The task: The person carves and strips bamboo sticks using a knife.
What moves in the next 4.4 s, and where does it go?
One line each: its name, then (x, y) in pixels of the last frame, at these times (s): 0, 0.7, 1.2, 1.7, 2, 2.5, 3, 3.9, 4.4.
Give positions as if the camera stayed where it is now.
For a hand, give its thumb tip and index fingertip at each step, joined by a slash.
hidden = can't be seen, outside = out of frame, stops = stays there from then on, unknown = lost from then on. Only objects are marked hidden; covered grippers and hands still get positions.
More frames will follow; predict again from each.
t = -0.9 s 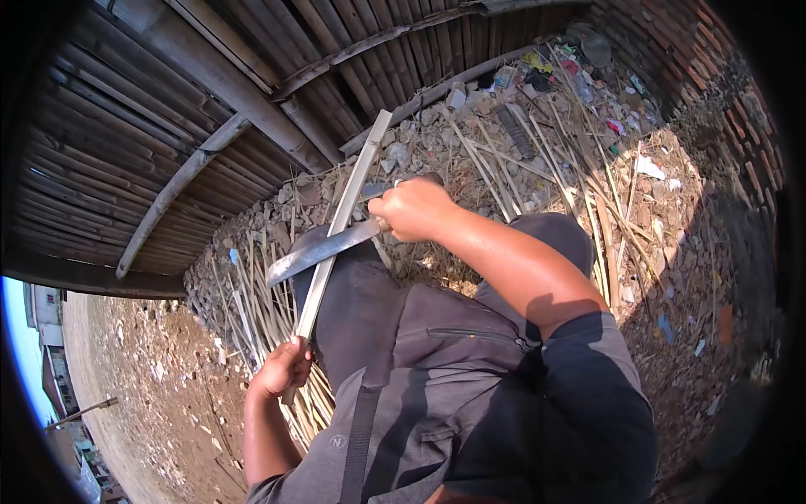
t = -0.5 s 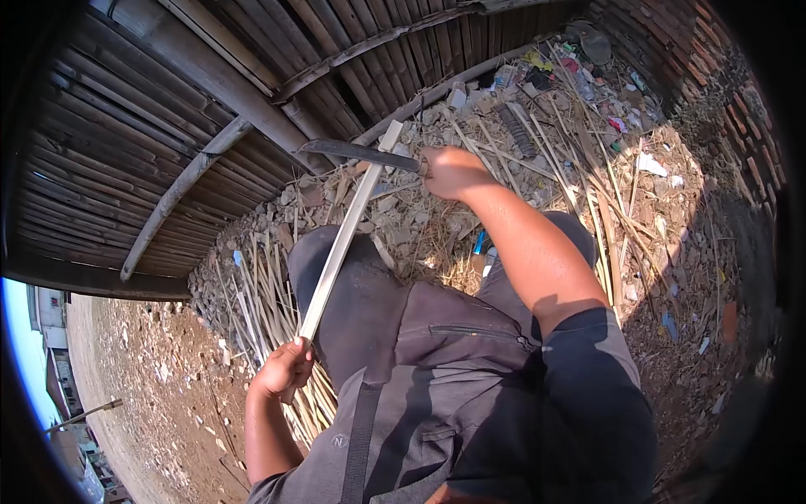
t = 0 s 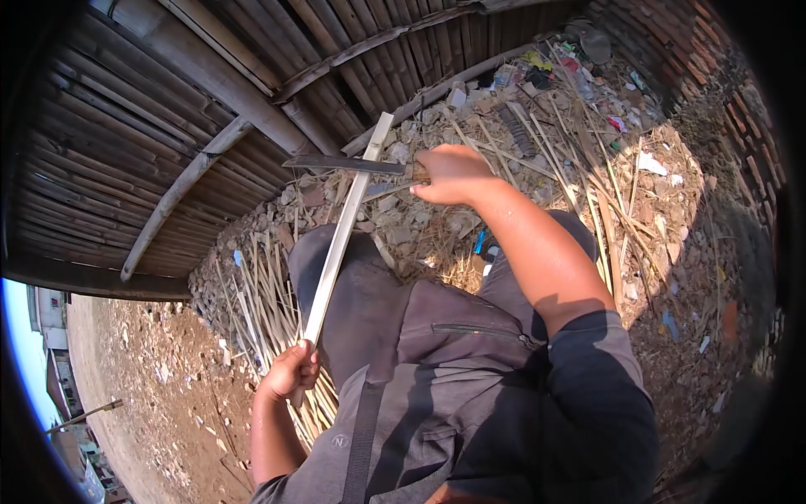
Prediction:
long knife with wooden handle: (368, 165) (429, 96) (347, 197) (361, 159) (353, 193) (341, 207) (343, 211) (357, 167) (350, 179)
left hand: (301, 339)/(311, 361) (292, 349)/(304, 369) (304, 342)/(304, 355) (302, 339)/(298, 350) (295, 338)/(295, 355) (295, 337)/(301, 357) (294, 335)/(302, 355) (293, 342)/(302, 363) (296, 344)/(308, 367)
right hand: (422, 186)/(428, 171) (452, 145)/(459, 128) (409, 209)/(402, 196) (426, 185)/(417, 175) (419, 199)/(410, 188) (405, 211)/(398, 199) (409, 211)/(398, 201) (419, 190)/(412, 176) (413, 197)/(406, 188)

